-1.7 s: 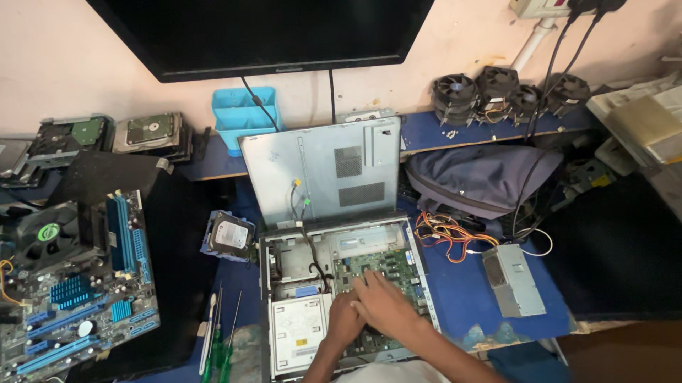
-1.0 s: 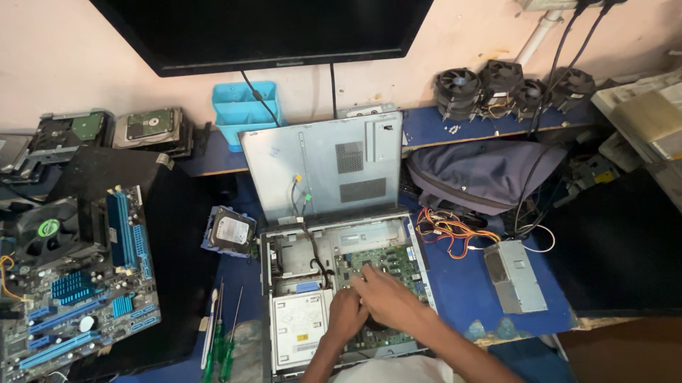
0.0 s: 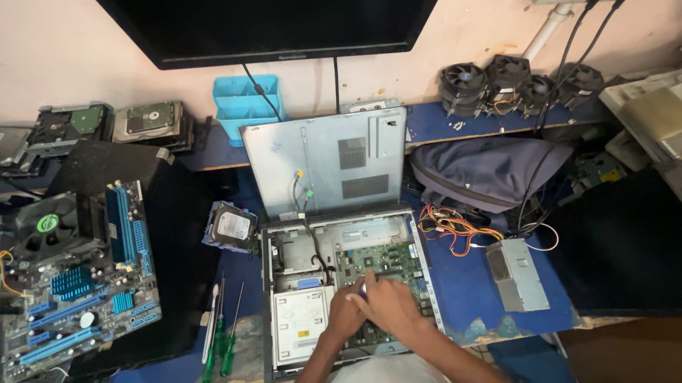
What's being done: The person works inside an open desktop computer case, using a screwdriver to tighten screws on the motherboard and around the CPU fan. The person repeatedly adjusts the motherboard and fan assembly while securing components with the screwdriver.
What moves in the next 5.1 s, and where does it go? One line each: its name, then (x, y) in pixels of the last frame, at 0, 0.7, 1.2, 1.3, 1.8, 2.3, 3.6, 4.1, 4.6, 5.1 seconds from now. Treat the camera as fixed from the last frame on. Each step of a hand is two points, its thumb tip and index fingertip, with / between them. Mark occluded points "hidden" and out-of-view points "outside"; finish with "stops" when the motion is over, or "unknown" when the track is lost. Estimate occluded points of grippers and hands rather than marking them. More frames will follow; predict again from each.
right hand: (353, 297)/(371, 275) (354, 299)/(368, 282) (368, 300)/(366, 280) (359, 297)/(367, 278) (369, 298)/(364, 283) (362, 294)/(366, 276) (359, 291)/(372, 280) (361, 292)/(371, 275) (367, 296)/(364, 279) (374, 294)/(366, 277)

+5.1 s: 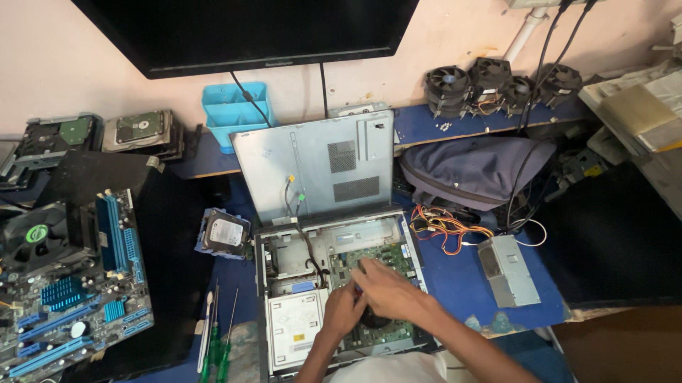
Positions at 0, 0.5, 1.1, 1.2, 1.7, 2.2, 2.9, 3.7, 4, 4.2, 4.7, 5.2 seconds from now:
right hand: (368, 295)/(360, 278) (356, 289)/(362, 274) (356, 291)/(367, 275) (357, 292)/(360, 272) (355, 291)/(369, 278) (361, 298)/(358, 279) (361, 296)/(363, 279) (350, 294)/(363, 276) (355, 292)/(360, 280) (364, 299)/(356, 284) (351, 291)/(360, 275) (351, 293)/(361, 271)

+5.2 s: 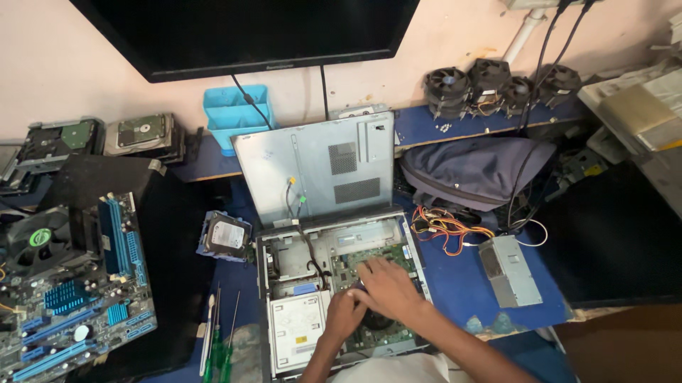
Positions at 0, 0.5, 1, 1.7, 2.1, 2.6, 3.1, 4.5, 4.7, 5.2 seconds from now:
left hand: (364, 299)/(361, 297) (365, 298)/(360, 292) (367, 299)/(359, 296) (365, 299)/(358, 276) (364, 295)/(358, 274) (367, 299)/(365, 293) (369, 298)/(363, 277) (366, 296)/(363, 280) (367, 294)/(363, 278) (364, 291)/(357, 274)
right hand: (353, 295)/(363, 272) (363, 300)/(358, 282) (364, 297)/(359, 283) (360, 294)/(362, 275) (348, 292)/(354, 279) (352, 275)/(358, 282) (353, 276)/(357, 281) (347, 284)/(349, 281) (344, 278)/(347, 278) (345, 271)/(348, 272)

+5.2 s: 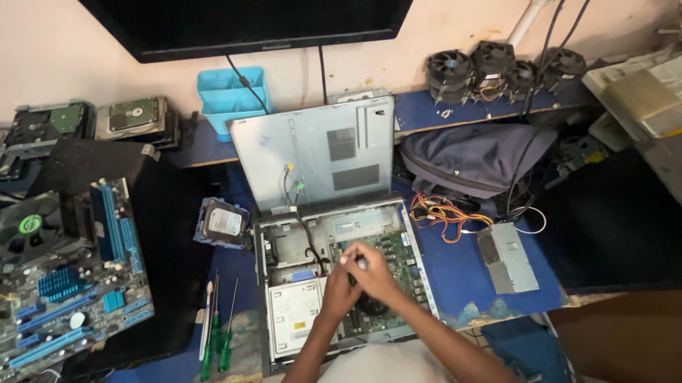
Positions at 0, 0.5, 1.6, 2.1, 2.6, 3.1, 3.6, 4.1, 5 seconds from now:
blue and red screwdriver: (360, 263) (360, 263) (360, 263) (361, 268) (358, 266) (355, 278) (369, 273) (361, 265) (363, 265)
left hand: (362, 278)/(356, 261) (363, 287)/(358, 278) (363, 282)/(359, 269) (363, 279)/(360, 260) (361, 282)/(353, 274) (360, 290)/(359, 277) (365, 280)/(360, 265) (362, 286)/(357, 270) (362, 276)/(359, 260)
right hand: (343, 258)/(346, 259) (343, 258)/(346, 263) (344, 258)/(348, 262) (345, 261)/(347, 261) (343, 262)/(345, 266) (336, 275)/(340, 279) (355, 262)/(357, 263) (346, 262)/(347, 264) (347, 260)/(348, 260)

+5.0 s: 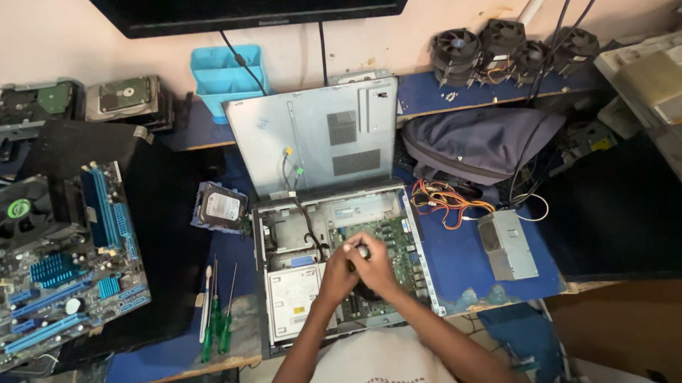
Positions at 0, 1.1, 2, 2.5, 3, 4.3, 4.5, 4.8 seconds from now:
left hand: (361, 262)/(357, 246) (362, 266)/(358, 254) (359, 269)/(354, 257) (362, 269)/(353, 250) (363, 268)/(353, 259) (362, 257)/(353, 244) stops
right hand: (346, 247)/(347, 246) (343, 239)/(342, 241) (340, 248)/(340, 250) (348, 245)/(348, 250) (343, 245)/(343, 249) (343, 252)/(359, 242) (347, 261)/(351, 242) (353, 266)/(353, 245)

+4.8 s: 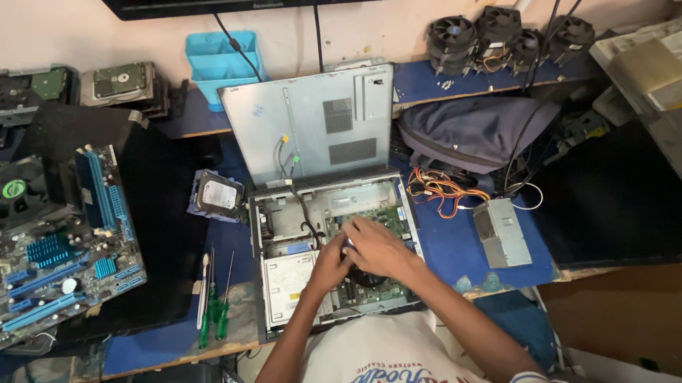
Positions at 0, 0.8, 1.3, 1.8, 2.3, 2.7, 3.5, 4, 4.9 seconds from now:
blue and red screwdriver: (347, 246) (370, 236) (391, 275) (374, 283) (362, 289) (359, 285) (358, 287) (367, 286) (360, 284)
left hand: (353, 254)/(349, 232) (324, 258)/(319, 254) (341, 286)/(344, 274) (354, 308)/(360, 307) (352, 304)/(359, 307) (352, 305)/(359, 307) (362, 296)/(364, 273) (365, 299)/(366, 286) (368, 299)/(367, 275)
right hand: (348, 252)/(349, 232) (366, 243)/(374, 221) (391, 282)/(393, 261) (379, 291)/(379, 274) (366, 300)/(368, 284) (361, 293)/(362, 276) (359, 301)/(351, 286) (346, 278)/(353, 282) (341, 281)/(346, 282)

